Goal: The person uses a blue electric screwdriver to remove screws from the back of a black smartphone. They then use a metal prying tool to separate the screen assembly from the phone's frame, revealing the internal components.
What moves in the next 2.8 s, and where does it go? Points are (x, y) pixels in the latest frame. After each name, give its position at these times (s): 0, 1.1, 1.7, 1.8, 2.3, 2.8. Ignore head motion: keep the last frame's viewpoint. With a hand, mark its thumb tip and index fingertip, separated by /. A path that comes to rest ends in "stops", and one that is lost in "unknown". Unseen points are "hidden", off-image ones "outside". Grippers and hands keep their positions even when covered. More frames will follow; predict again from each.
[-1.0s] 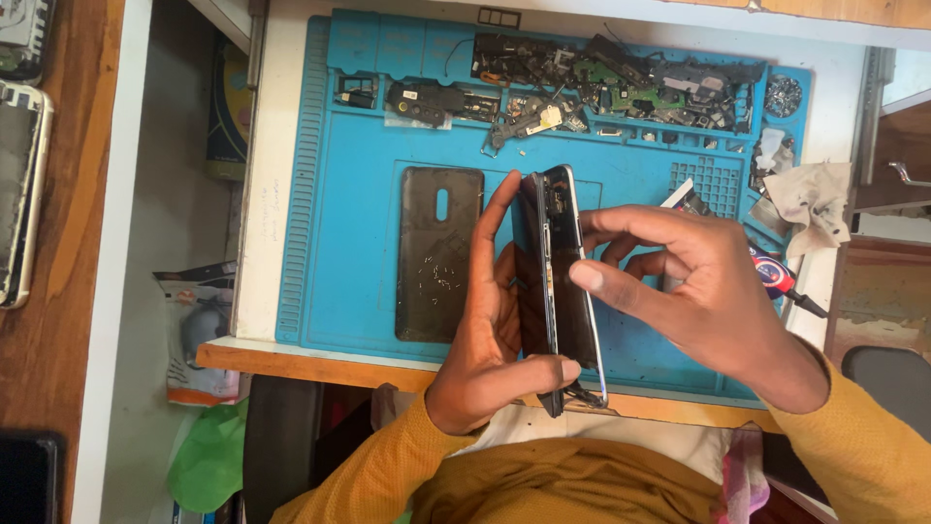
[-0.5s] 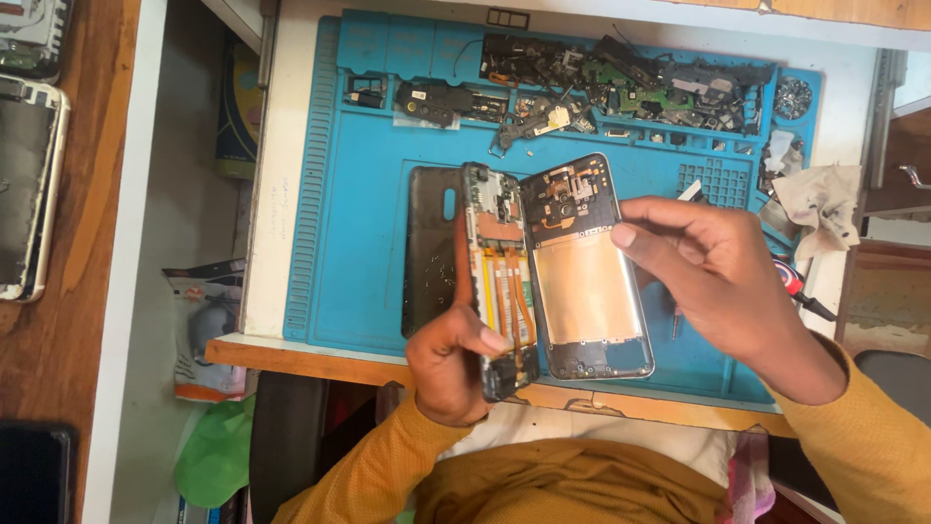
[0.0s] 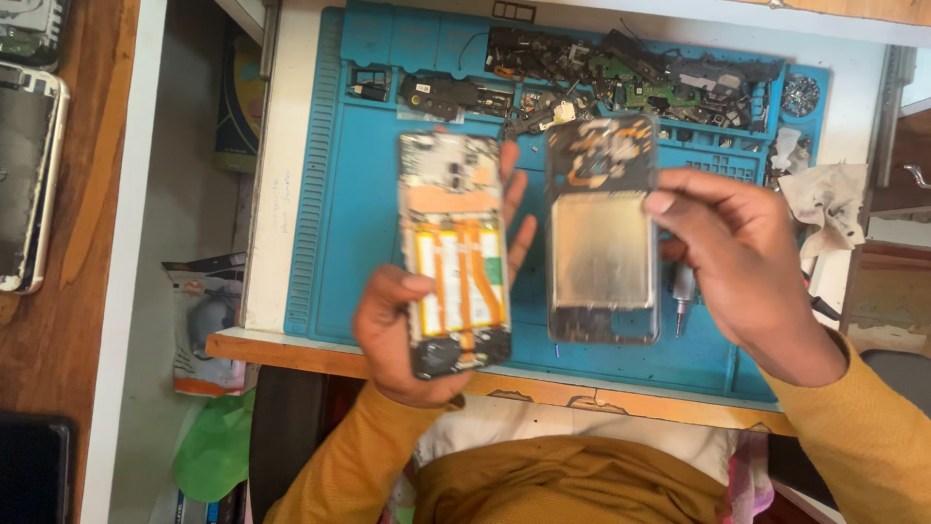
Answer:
smartphone body with exposed battery: (454, 253) (321, 222) (341, 228) (368, 238) (451, 289) (444, 284)
black phone frame with silver metal plate: (602, 230) (429, 270) (440, 272) (440, 272) (440, 272) hidden
left hand: (418, 289)/(459, 160) (257, 207)/(313, 102) (294, 222)/(330, 108) (344, 243)/(342, 110) (378, 274)/(436, 134) (360, 228)/(416, 137)
right hand: (659, 202)/(639, 182) (503, 253)/(506, 254) (575, 348)/(581, 335) (565, 353)/(578, 341) (547, 303)/(535, 268) (606, 249)/(612, 241)

